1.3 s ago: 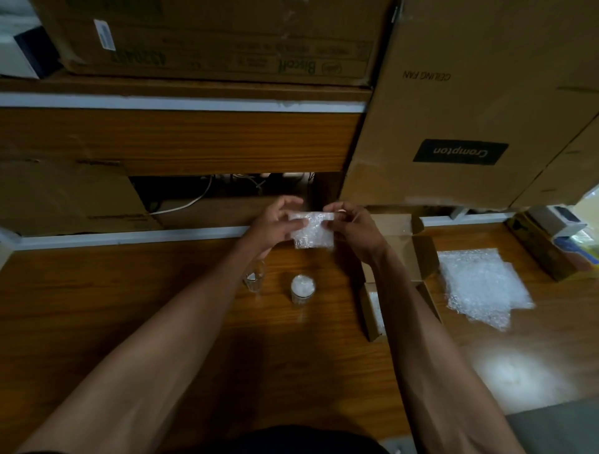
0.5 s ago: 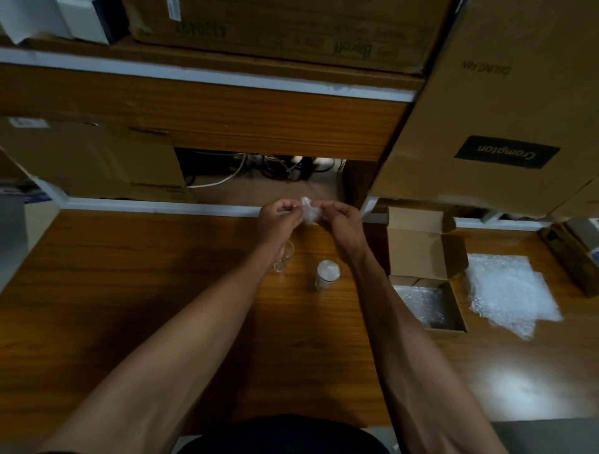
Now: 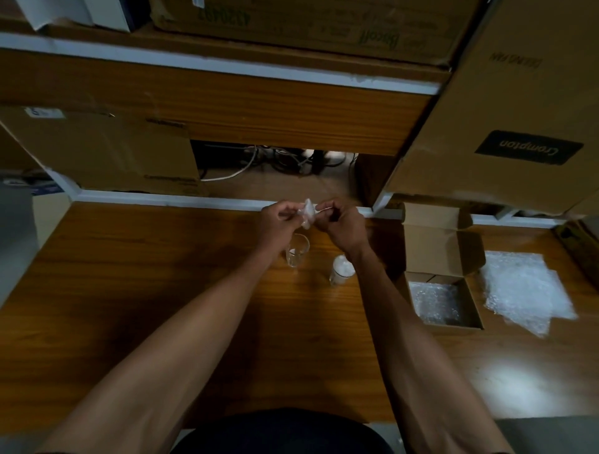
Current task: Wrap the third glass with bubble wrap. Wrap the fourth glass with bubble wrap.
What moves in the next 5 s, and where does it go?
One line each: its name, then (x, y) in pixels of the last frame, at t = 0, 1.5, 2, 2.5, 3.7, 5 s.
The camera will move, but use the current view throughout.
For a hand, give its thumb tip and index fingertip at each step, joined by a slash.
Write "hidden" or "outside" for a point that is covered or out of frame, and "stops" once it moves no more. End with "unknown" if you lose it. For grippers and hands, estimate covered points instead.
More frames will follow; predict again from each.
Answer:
bubble wrap piece: (308, 213) (297, 250) (294, 257) hidden (300, 255) (300, 255)
bubble wrap piece: (524, 288) (524, 288) (524, 288) (524, 288) (531, 284) (549, 279)
left hand: (304, 216)/(303, 207) (299, 254)/(292, 262) (293, 269)/(298, 254) (304, 238)/(314, 225) (509, 300)/(509, 284) (567, 258)/(515, 252)
right hand: (312, 222)/(317, 212) (300, 257)/(300, 234) (298, 260)/(299, 234) (319, 255)/(324, 227) (537, 308)/(560, 313) (581, 288)/(571, 270)

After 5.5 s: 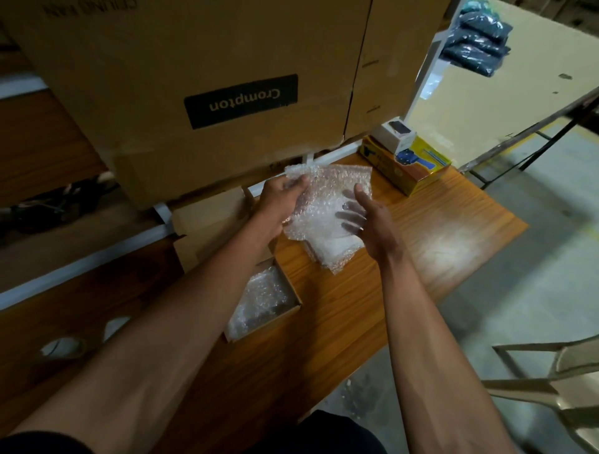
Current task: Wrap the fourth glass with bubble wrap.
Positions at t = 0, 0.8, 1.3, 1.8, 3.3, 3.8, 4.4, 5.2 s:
bubble wrap piece: (326, 200) (204, 211) (151, 246) (122, 265) (59, 275) (39, 262) (28, 282) outside
left hand: (307, 175)/(304, 182) (183, 210)/(170, 172) (140, 254)/(132, 220) (99, 252)/(107, 240) (54, 264)/(48, 239) (32, 255)/(23, 242) (7, 278)/(14, 277) (5, 346)/outside
right hand: (353, 190)/(342, 196) (239, 206)/(251, 165) (187, 237)/(184, 210) (152, 227)/(161, 232) (90, 252)/(62, 245) (64, 254)/(68, 240) (70, 256)/(60, 270) (35, 343)/(33, 332)

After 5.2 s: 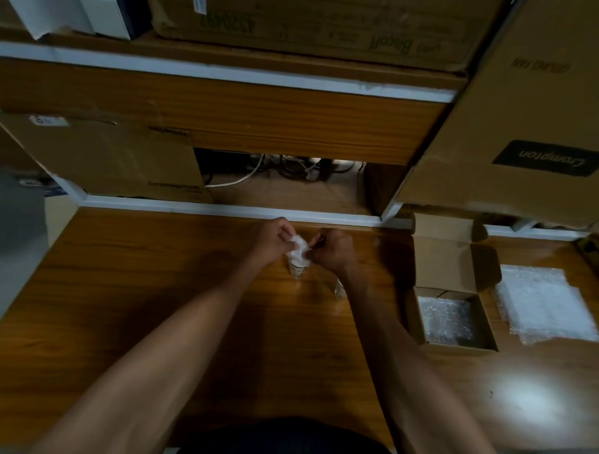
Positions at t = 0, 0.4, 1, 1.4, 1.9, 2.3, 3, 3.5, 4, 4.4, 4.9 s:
bubble wrap piece: (299, 250) (298, 257) (298, 260) (301, 258) (301, 260) stops
left hand: (295, 248)/(292, 236) (296, 253)/(297, 248) (296, 263)/(297, 252) (296, 280)/(299, 262) (298, 280)/(298, 259) (296, 287)/(302, 262) (292, 286)/(299, 263) (294, 287)/(301, 267) (299, 284)/(304, 264) (301, 283)/(302, 271) (301, 281)/(303, 265)
right hand: (307, 256)/(311, 248) (305, 257)/(307, 254) (307, 260)/(306, 241) (302, 277)/(299, 250) (302, 276)/(300, 250) (302, 276)/(301, 250) (302, 276)/(300, 250) (303, 276)/(300, 250) (303, 275)/(300, 241) stops

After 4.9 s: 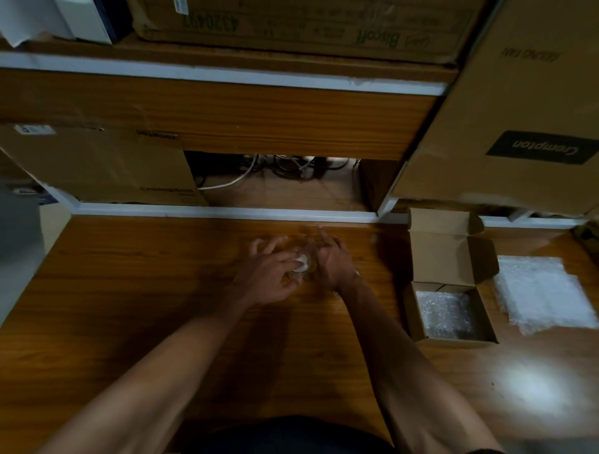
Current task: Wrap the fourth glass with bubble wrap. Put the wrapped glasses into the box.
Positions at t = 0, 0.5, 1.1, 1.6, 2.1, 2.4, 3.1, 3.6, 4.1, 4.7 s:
clear shot glass: (299, 266) (299, 266) (301, 267) (327, 269) (414, 289) (433, 302) (432, 293) (428, 297) (425, 302) (426, 308)
clear shot glass: hidden hidden (352, 293) (377, 297) (497, 306) (521, 320) (493, 316) (490, 316) (484, 313) (475, 312)
bubble wrap piece: (301, 263) (300, 262) (302, 263) (327, 267) (415, 286) (436, 297) hidden hidden (425, 304) (428, 310)
left hand: (299, 281)/(300, 265) (296, 286)/(297, 265) (312, 274)/(307, 244) (328, 264)/(317, 259) (420, 295)/(408, 294) (454, 306)/(446, 308) (460, 313)/(432, 286) (458, 321)/(445, 289) (452, 317)/(442, 292) (457, 324)/(439, 300)
right hand: (303, 276)/(299, 242) (302, 277)/(299, 243) (332, 300)/(351, 257) (362, 292)/(372, 269) (466, 283)/(466, 279) (480, 297)/(480, 282) (458, 299)/(462, 287) (474, 313)/(469, 289) (473, 318)/(469, 296) (477, 321)/(470, 295)

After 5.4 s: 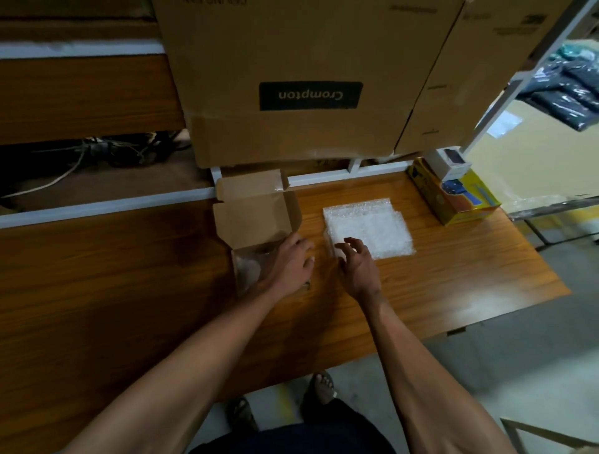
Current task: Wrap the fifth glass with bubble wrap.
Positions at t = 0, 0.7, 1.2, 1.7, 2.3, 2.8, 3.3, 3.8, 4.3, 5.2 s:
bubble wrap piece: (371, 230) (371, 230) (371, 230) (377, 228) (380, 201) (358, 203) (335, 179) (343, 196) (339, 199) (310, 198)
bubble wrap sheet: hidden hidden hidden hidden (389, 219) (368, 232) (376, 223) (380, 237) stops
left hand: (312, 257)/(313, 247) (357, 233)/(349, 213) (357, 235)/(349, 214) (363, 229)/(352, 209) (380, 185)/(374, 176) (358, 184)/(355, 182) (318, 155)/(317, 158) (329, 171)/(326, 172) (320, 167)/(313, 170) (288, 188)/(293, 178)
right hand: (340, 261)/(338, 245) (388, 231)/(404, 216) (391, 229)/(408, 228) (402, 212)/(404, 209) (398, 187)/(393, 183) (368, 222)/(380, 203) (394, 217)/(394, 213) (389, 207)/(395, 206) (351, 197)/(354, 205) (326, 185)/(317, 177)

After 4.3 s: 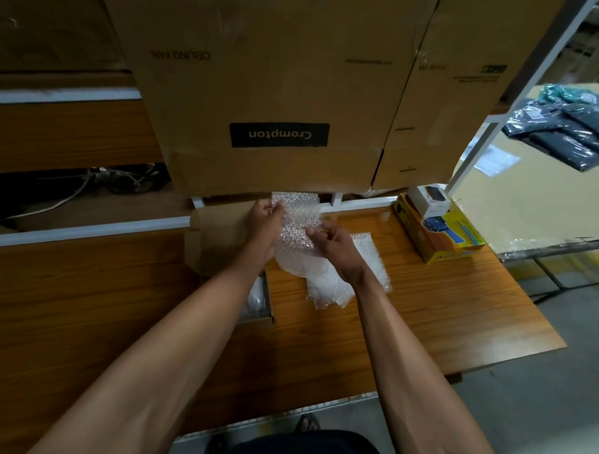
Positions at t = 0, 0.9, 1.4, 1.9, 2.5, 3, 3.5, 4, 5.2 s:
bubble wrap piece: (299, 232) (271, 230) (269, 236) (270, 236) (269, 247) (262, 249) (261, 253) (256, 249) (238, 255)
left hand: (282, 200)/(278, 203) (250, 219)/(253, 210) (254, 218)/(254, 208) (257, 224)/(251, 210) (248, 216)/(256, 224) (251, 232)/(249, 225) (250, 231)/(250, 230) (251, 240)/(249, 232) (233, 255)/(227, 245)
right hand: (307, 231)/(307, 239) (284, 218)/(276, 210) (296, 219)/(272, 212) (280, 222)/(281, 219) (288, 235)/(279, 230) (273, 230)/(273, 227) (276, 240)/(269, 236) (267, 234)/(265, 235) (242, 268)/(249, 263)

